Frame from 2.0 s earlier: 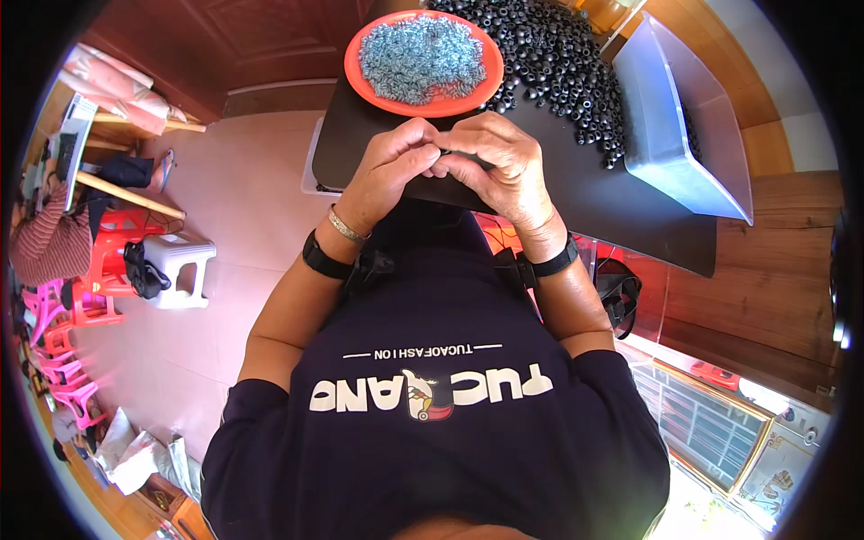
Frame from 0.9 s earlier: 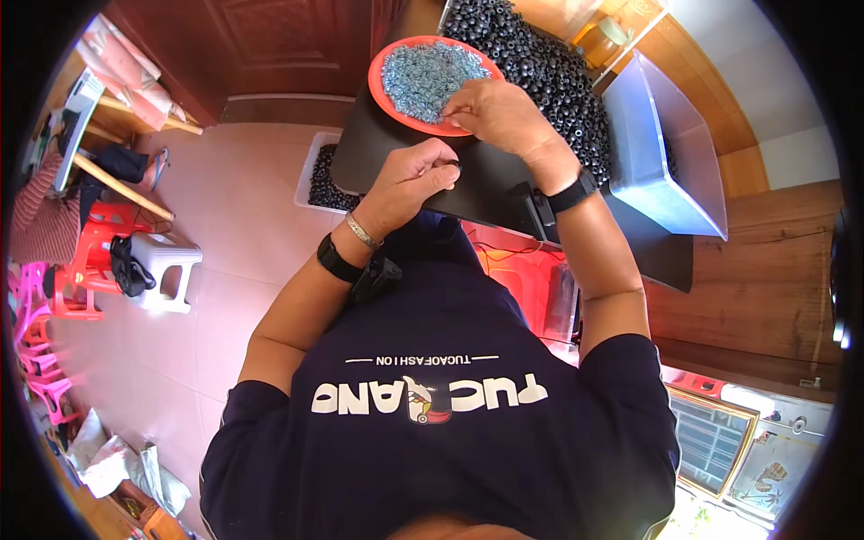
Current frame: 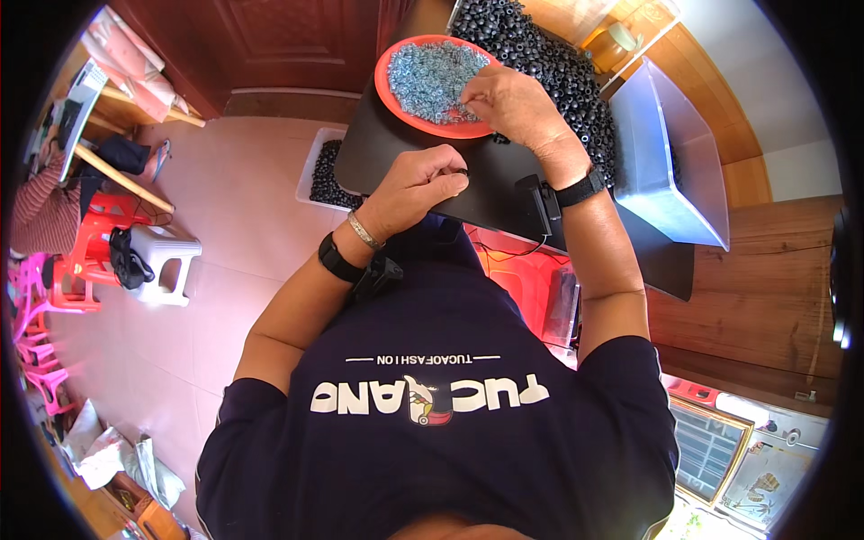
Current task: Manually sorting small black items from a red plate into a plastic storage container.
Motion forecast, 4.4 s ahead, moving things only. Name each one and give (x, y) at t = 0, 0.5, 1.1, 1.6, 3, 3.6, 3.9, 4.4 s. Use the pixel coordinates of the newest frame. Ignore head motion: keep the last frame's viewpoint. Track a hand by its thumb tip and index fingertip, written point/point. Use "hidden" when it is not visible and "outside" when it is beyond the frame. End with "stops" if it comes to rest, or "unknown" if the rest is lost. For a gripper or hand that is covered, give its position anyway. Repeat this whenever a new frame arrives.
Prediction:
black plastic cord lock shell: (460, 171) (462, 172) (455, 162) (452, 159) (446, 161) (446, 169) (446, 169) (445, 161)
small metal spring: hidden hidden (473, 89) (471, 103) (450, 156) hidden hidden hidden
left hand: (461, 182)/(457, 181) (461, 181)/(458, 182) (456, 169)/(454, 170) (452, 168)/(453, 164) (453, 168)/(451, 164) (454, 175)/(451, 168) (455, 175)/(453, 165) (443, 168)/(444, 162)
right hand: (475, 104)/(470, 100) (462, 109)/(465, 104) (483, 85)/(471, 78) (482, 97)/(473, 99) (452, 152)/(457, 156) (454, 153)/(457, 158) (455, 153)/(456, 160) (554, 123)/(558, 125)

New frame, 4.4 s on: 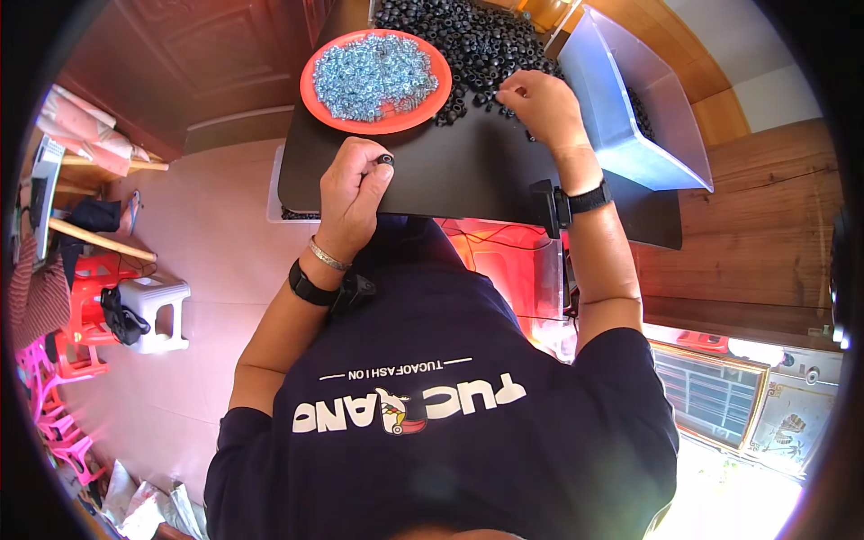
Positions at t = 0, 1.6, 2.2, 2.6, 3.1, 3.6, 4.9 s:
black plastic cord lock shell: (385, 159) (387, 160) (386, 160) (391, 163) (398, 169) (401, 174) (411, 187)
black plastic cord lock plunger: hidden (441, 130) (428, 144) (414, 159) (406, 169) (407, 173) hidden
left hand: (384, 167)/(385, 160) (388, 167)/(386, 162) (387, 168)/(387, 162) (393, 172)/(390, 160) (398, 178)/(397, 164) (403, 182)/(401, 169) (400, 182)/(400, 171)
right hand: (499, 93)/(504, 94) (451, 129)/(434, 120) (441, 143)/(424, 134) (424, 152)/(410, 150) (417, 160)/(407, 160) (416, 163)/(413, 166) (418, 158)/(400, 155)

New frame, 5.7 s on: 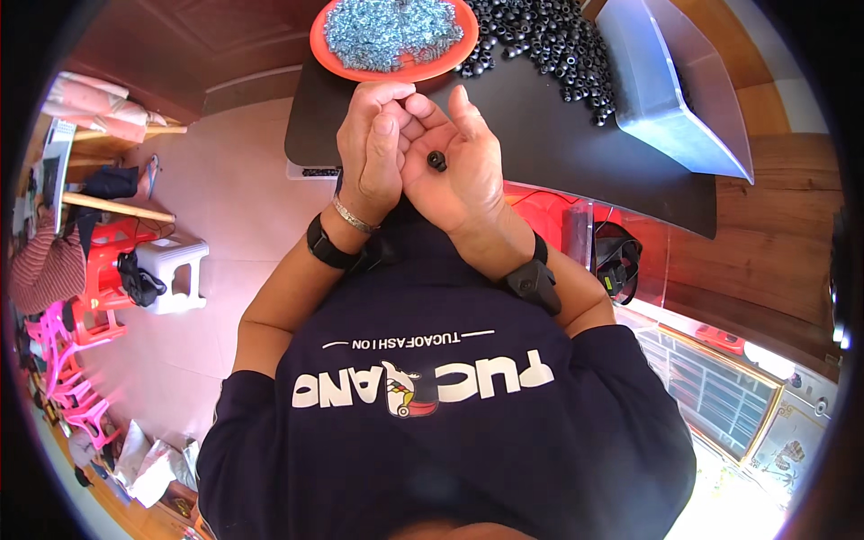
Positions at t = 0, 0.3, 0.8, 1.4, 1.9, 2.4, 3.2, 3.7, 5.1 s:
black plastic cord lock shell: hidden hidden hidden hidden (552, 64) (430, 105) (404, 108) (404, 121) (388, 108)
left hand: (380, 110)/(406, 95) (408, 120)/(418, 88) (394, 118)/(395, 92) (397, 118)/(399, 104) (401, 118)/(403, 107) (414, 104)/(433, 107) (391, 108)/(416, 104) (400, 125)/(413, 117) (384, 114)/(397, 111)
right hand: (467, 91)/(414, 103) (487, 86)/(416, 90) (699, 26)/(674, 31) (579, 82)/(576, 76) (557, 76)/(555, 61) (440, 122)/(431, 98) (410, 126)/(405, 96) (416, 131)/(397, 107) (442, 40)/(445, 39)

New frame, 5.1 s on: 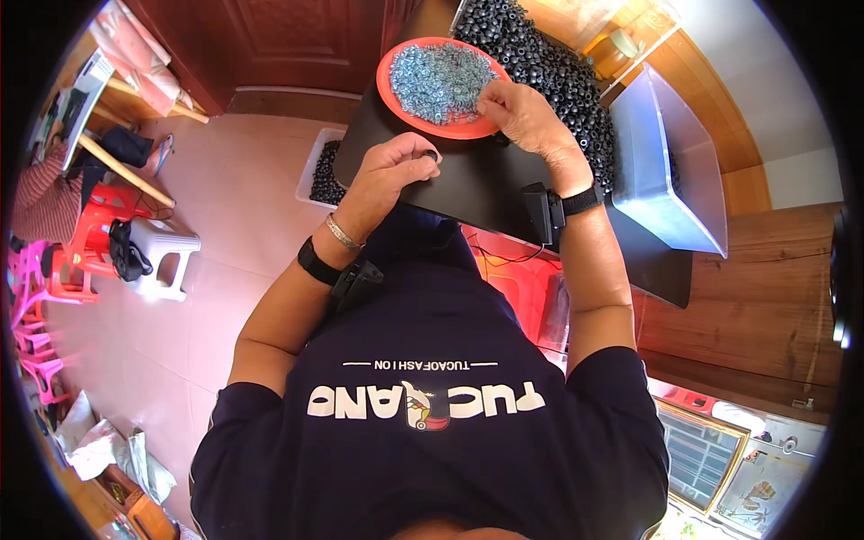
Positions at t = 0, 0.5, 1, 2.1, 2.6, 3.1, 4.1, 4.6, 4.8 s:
black plastic cord lock shell: (431, 155) (432, 155) (431, 157) (442, 118) (426, 140) (427, 153) (433, 153) (437, 156) (439, 158)
small metal spring: hidden hidden (470, 91) (450, 114) hidden hidden hidden hidden hidden
black plastic cord lock plunger: hidden hidden hidden hidden hidden (562, 169) (490, 165) (462, 160) (460, 160)
left hand: (428, 160)/(437, 159) (432, 161)/(440, 160) (432, 164)/(437, 163) (447, 128)/(443, 122) (430, 148)/(429, 141) (426, 159)/(428, 154) (432, 164)/(433, 155) (435, 167)/(435, 156) (439, 170)/(439, 158)
right hand: (483, 105)/(484, 104) (467, 115)/(471, 114) (474, 89)/(473, 90) (453, 108)/(442, 109) (476, 116)/(471, 107) (566, 176)/(566, 164) (499, 162)/(484, 155) (472, 154)/(463, 153) (469, 153)/(462, 154)

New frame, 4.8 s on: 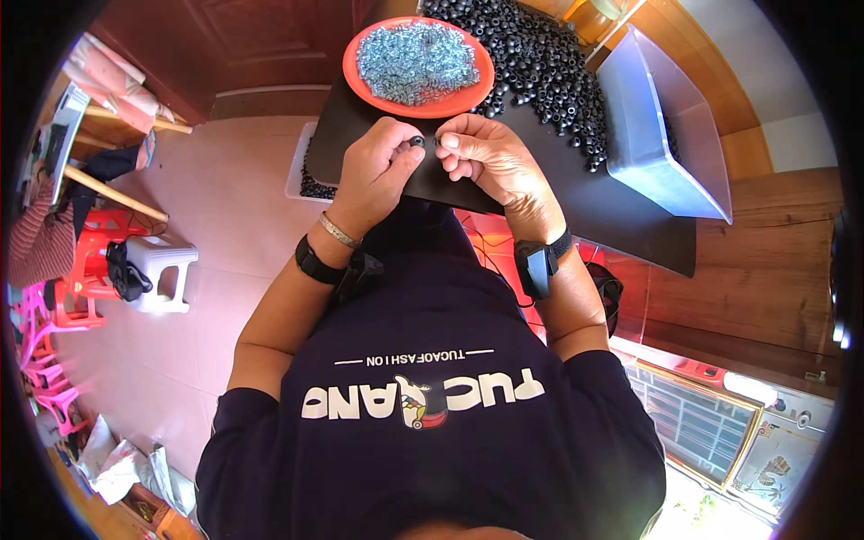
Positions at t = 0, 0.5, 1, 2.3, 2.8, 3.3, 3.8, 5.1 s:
black plastic cord lock shell: (417, 140) (424, 147) (425, 154) (429, 157) (429, 155) (432, 155) hidden hidden
left hand: (418, 153)/(416, 141) (425, 158)/(421, 148) (425, 162)/(424, 152) (427, 164)/(427, 152) (427, 166)/(425, 151) (428, 164)/(427, 154) (424, 163)/(428, 156) (443, 146)/(452, 119)
right hand: (447, 132)/(440, 134) (437, 140)/(437, 142) (430, 145)/(436, 147) (438, 144)/(429, 142) (446, 142)/(430, 140) (453, 141)/(444, 135) (685, 97)/(686, 89) (480, 130)/(474, 114)

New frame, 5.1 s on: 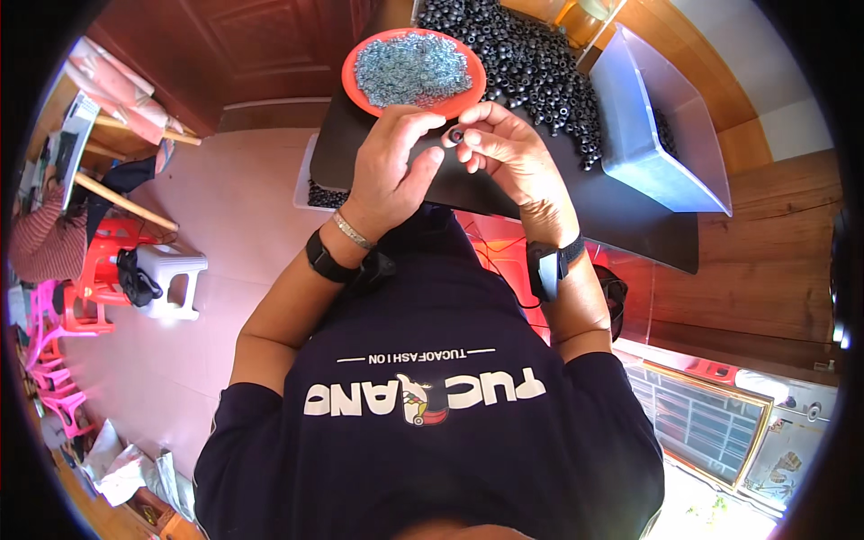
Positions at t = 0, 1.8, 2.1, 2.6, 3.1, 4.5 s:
black plastic cord lock shell: (456, 135) (407, 146) (399, 137) stops
left hand: (435, 149)/(441, 124) (408, 156)/(412, 139) (398, 146)/(399, 137) stops
right hand: (470, 133)/(464, 118) (432, 107)/(431, 96) (440, 95)/(442, 95) (439, 92)/(446, 89) (438, 103)/(442, 103) (426, 87)/(419, 88)

